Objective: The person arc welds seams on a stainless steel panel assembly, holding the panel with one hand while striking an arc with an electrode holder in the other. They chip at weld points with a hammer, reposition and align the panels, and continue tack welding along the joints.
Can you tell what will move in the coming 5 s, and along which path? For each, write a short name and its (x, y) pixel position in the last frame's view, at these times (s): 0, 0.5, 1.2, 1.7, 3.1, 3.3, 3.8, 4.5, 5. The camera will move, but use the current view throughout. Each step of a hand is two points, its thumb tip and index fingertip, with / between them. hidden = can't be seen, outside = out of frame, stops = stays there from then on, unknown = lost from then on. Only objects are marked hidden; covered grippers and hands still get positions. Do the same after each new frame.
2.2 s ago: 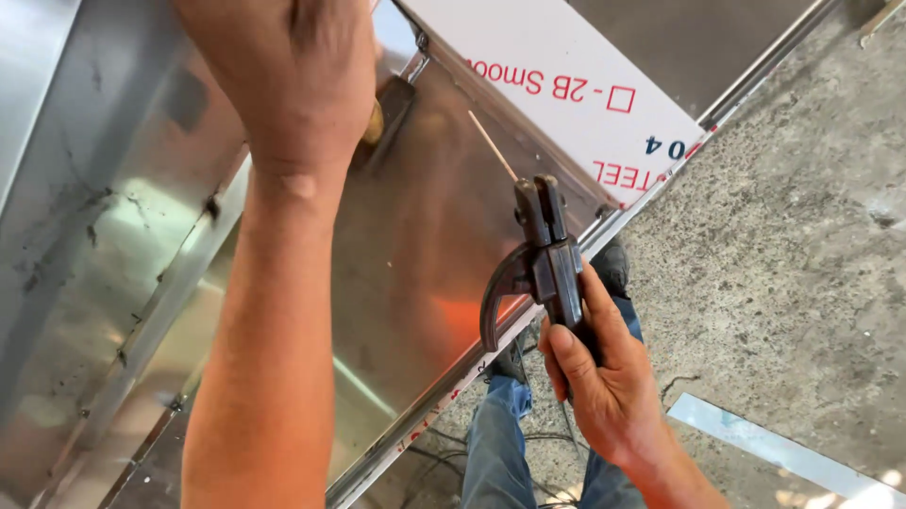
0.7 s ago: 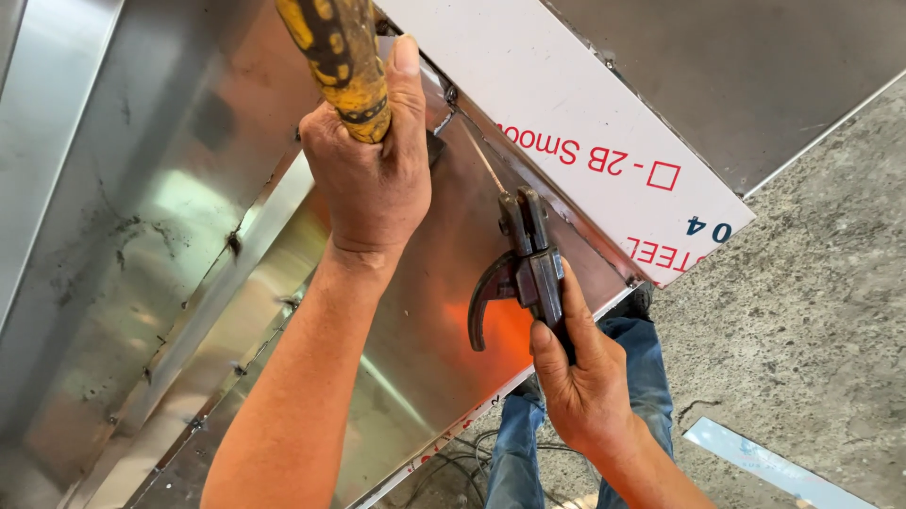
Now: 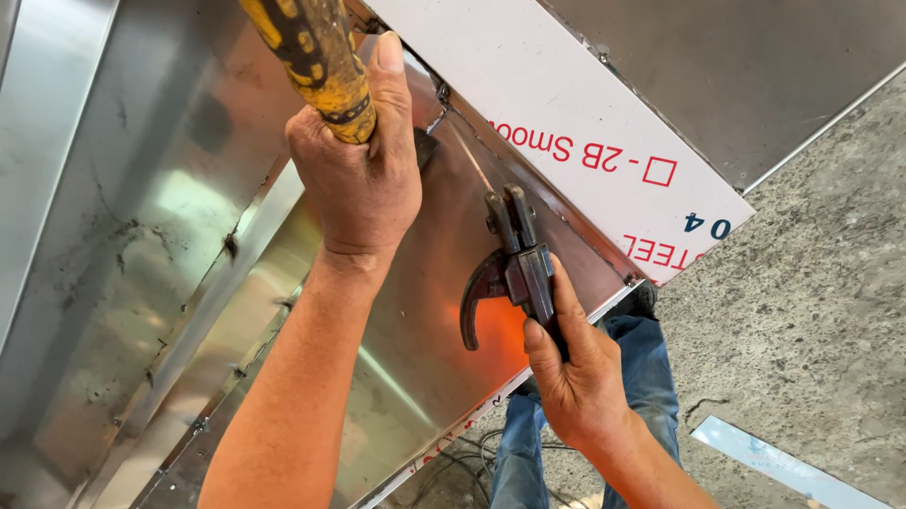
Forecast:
yellow-handled hammer: (340, 96) (339, 98) (331, 97) (326, 99) (320, 101) (322, 103) (316, 106) (318, 117) (294, 110)
black electrode holder with cable: (528, 276) (527, 273) (526, 272) (526, 275) (537, 282) (536, 283) (533, 284) (560, 347) (638, 419)
thin welding rod: (471, 158) (471, 156) (470, 155) (470, 157) (483, 162) (482, 163) (478, 164) (497, 211) (581, 272)
left hand: (388, 52)/(397, 116) (387, 52)/(396, 113) (379, 53)/(389, 111) (375, 50)/(385, 114) (369, 54)/(377, 122) (369, 55)/(378, 120) (366, 55)/(371, 122) (367, 66)/(374, 132) (338, 52)/(358, 127)
right hand: (530, 325)/(559, 258) (530, 324)/(557, 257) (531, 326)/(557, 258) (530, 325)/(558, 256) (542, 337)/(567, 268) (542, 337)/(566, 268) (535, 336)/(561, 266) (563, 392)/(588, 324) (636, 470)/(664, 400)

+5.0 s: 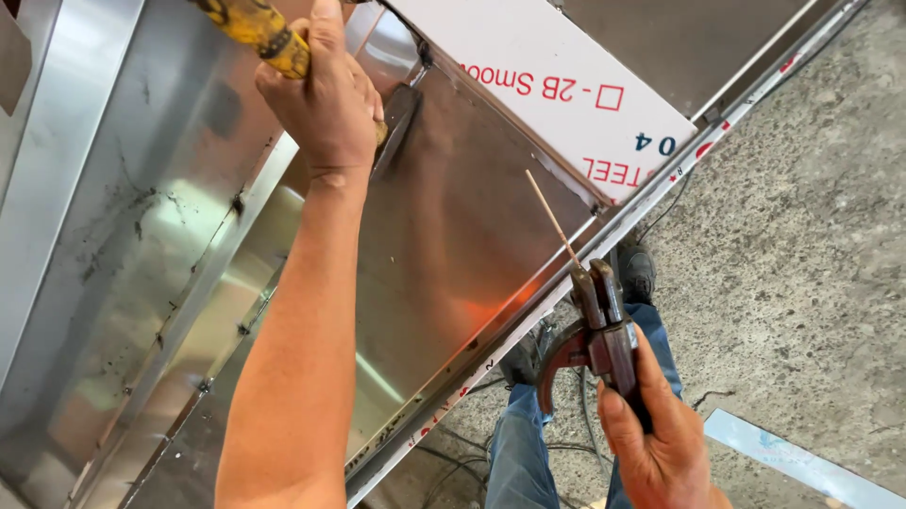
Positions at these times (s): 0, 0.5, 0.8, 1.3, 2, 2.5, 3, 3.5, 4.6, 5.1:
yellow-handled hammer: (286, 54) (402, 80) (419, 86) (434, 3) (403, 50) (525, 72) (512, 86) (518, 49) outside outside
black electrode holder with cable: (610, 351) (607, 364) (593, 359) (795, 292) outside outside outside outside outside outside
thin welding rod: (552, 218) (557, 237) (547, 226) (736, 119) outside hidden outside hidden hidden hidden
left hand: (322, 2)/(342, 74) (438, 40)/(437, 96) (459, 56)/(443, 83) (467, 31)/(468, 64) (453, 40)/(465, 89) (573, 74)/(537, 148) (587, 69)/(539, 149) (599, 55)/(541, 142) outside outside
right hand: (609, 398)/(633, 332) (604, 418)/(636, 353) (590, 414)/(625, 350) (791, 371)/(820, 283) outside outside outside outside outside outside

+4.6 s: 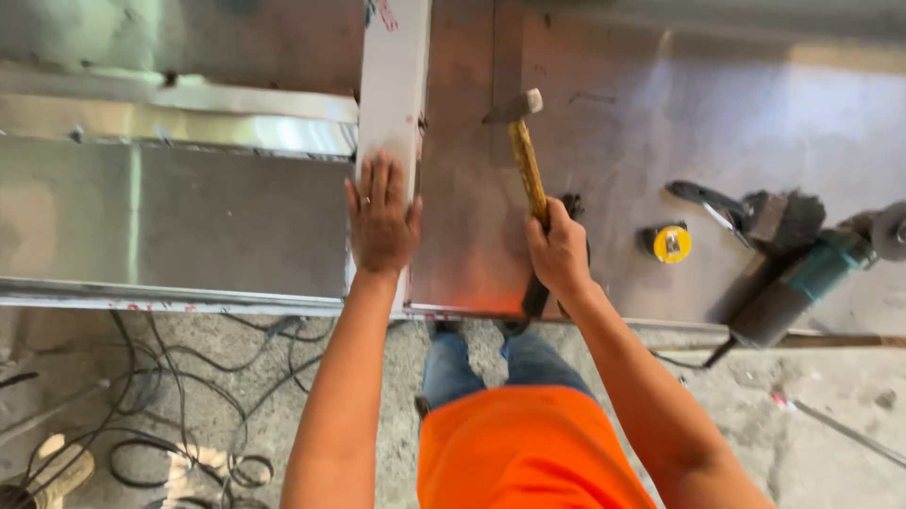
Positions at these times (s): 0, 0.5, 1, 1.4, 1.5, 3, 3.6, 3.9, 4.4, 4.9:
yellow-handled hammer: (535, 191) (498, 111) (479, 72) (472, 54) (466, 56) (457, 120) (468, 34) (466, 62) (430, 232) (375, 338)
left hand: (417, 196)/(388, 158) (414, 198)/(393, 161) (413, 197)/(394, 161) (412, 196)/(391, 158) (413, 195)/(391, 158) (411, 191)/(393, 157) (413, 195)/(393, 159) (413, 192)/(392, 158) (390, 163)/(397, 178) (375, 261)/(377, 271)
right hand: (525, 224)/(532, 210) (488, 123)/(495, 123) (467, 70)/(481, 37) (461, 58)/(474, 9) (458, 58)/(471, 12) (450, 119)/(456, 82) (455, 37)/(466, 12) (456, 53)/(462, 57) (480, 247)/(486, 232) (520, 288)/(545, 292)

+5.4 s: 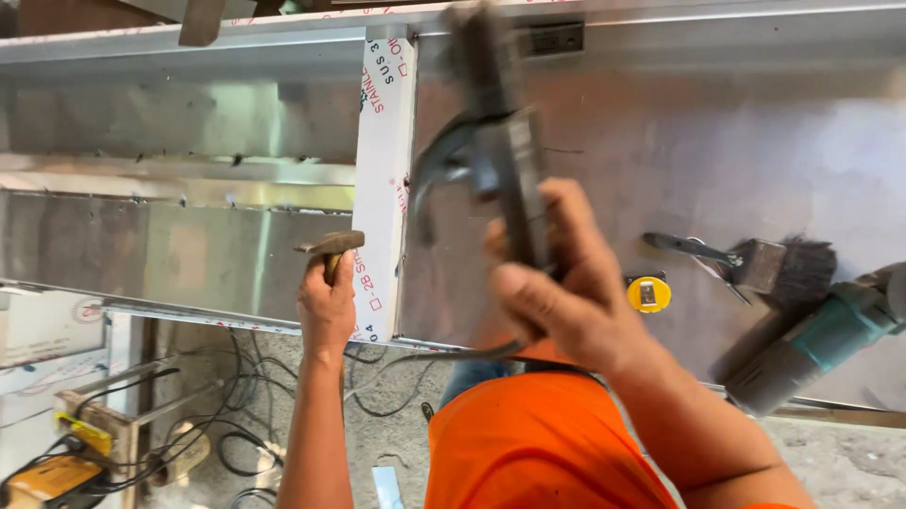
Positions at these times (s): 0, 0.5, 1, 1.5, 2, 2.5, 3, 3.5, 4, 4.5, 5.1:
yellow-handled hammer: (333, 276) (386, 135) (335, 161) (333, 103) (342, 75) (374, 80) (373, 62) stops
black electrode holder with cable: (507, 170) (534, 218) (540, 204) (528, 201) (532, 200) (536, 193) (519, 200) (505, 170) (479, 129) (480, 141) (478, 157)
thin welding rod: (539, 176) (511, 129) (519, 116) (500, 117) (501, 121) (506, 115) (484, 122) (461, 92) (437, 71) (436, 86) (434, 103)
left hand: (349, 251)/(342, 245) (402, 123)/(388, 116) (372, 152)/(348, 145) (347, 137)/(322, 113) (320, 48)/(295, 12) (422, 90)/(418, 115) (400, 64)/(403, 95) (402, 68)/(403, 101) stops
right hand: (502, 275)/(501, 228) (526, 239)/(526, 240) (533, 222)/(533, 228) (525, 216)/(521, 223) (525, 217)/(521, 224) (528, 210)/(524, 218) (514, 213)/(513, 209) (504, 185)/(502, 172) (490, 136)/(487, 122) (490, 153)/(490, 126) (490, 171)/(493, 146)

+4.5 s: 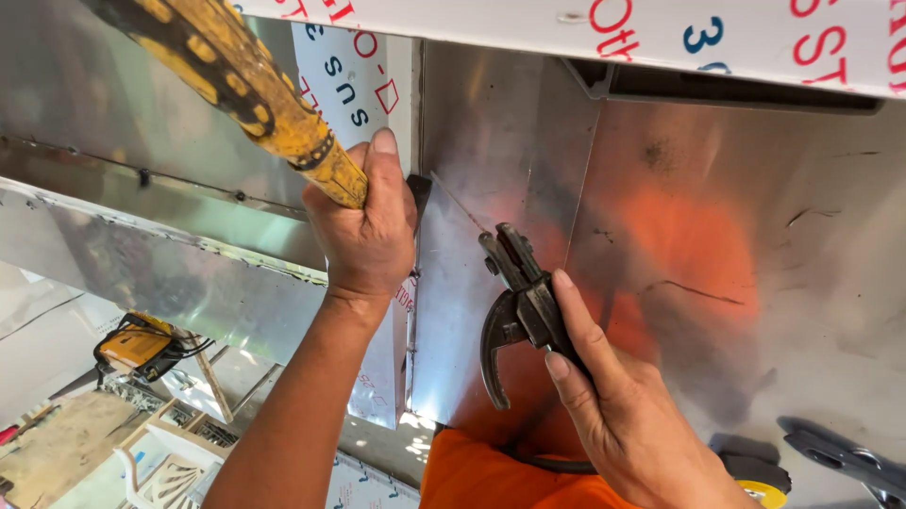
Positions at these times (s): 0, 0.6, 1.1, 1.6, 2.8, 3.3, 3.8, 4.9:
yellow-handled hammer: (304, 141) (307, 149) (307, 151) (307, 153) (307, 159) (318, 149) (326, 102) (410, 92)
black electrode holder with cable: (538, 308) (532, 306) (528, 302) (529, 301) (527, 301) (547, 282) (747, 359) (829, 308)
thin welding rod: (459, 202) (454, 202) (451, 201) (452, 200) (450, 200) (471, 197) (493, 194) (493, 194)
left hand: (385, 139)/(394, 204) (388, 142)/(397, 206) (387, 143)/(398, 206) (388, 142)/(398, 204) (387, 146)/(399, 200) (393, 148)/(401, 202) (390, 153)/(400, 207) (451, 243)/(450, 238)
right hand: (555, 365)/(564, 267) (550, 364)/(562, 279) (545, 360)/(558, 274) (544, 355)/(554, 264) (543, 355)/(555, 269) (568, 341)/(570, 265) (708, 406)/(734, 346) (763, 323)/(754, 324)

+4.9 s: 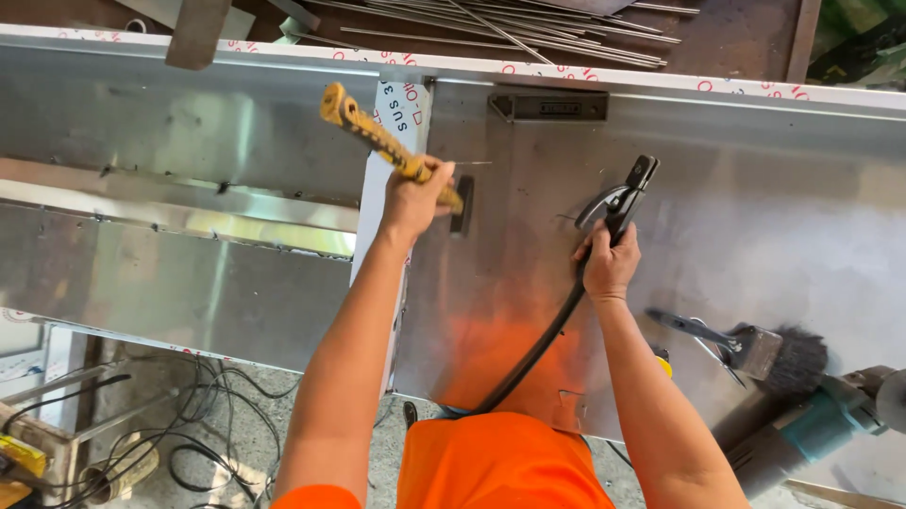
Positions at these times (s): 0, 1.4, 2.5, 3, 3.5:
yellow-handled hammer: (403, 163) (407, 218) (476, 317) (458, 283) (478, 233)
left hand: (446, 167)/(443, 173) (449, 222)/(431, 235) (480, 305)/(459, 306) (450, 300)/(435, 302) outside
right hand: (602, 223)/(600, 229) (603, 224)/(602, 232) (605, 225)/(605, 231) (612, 214)/(615, 215) (645, 190)/(632, 198)

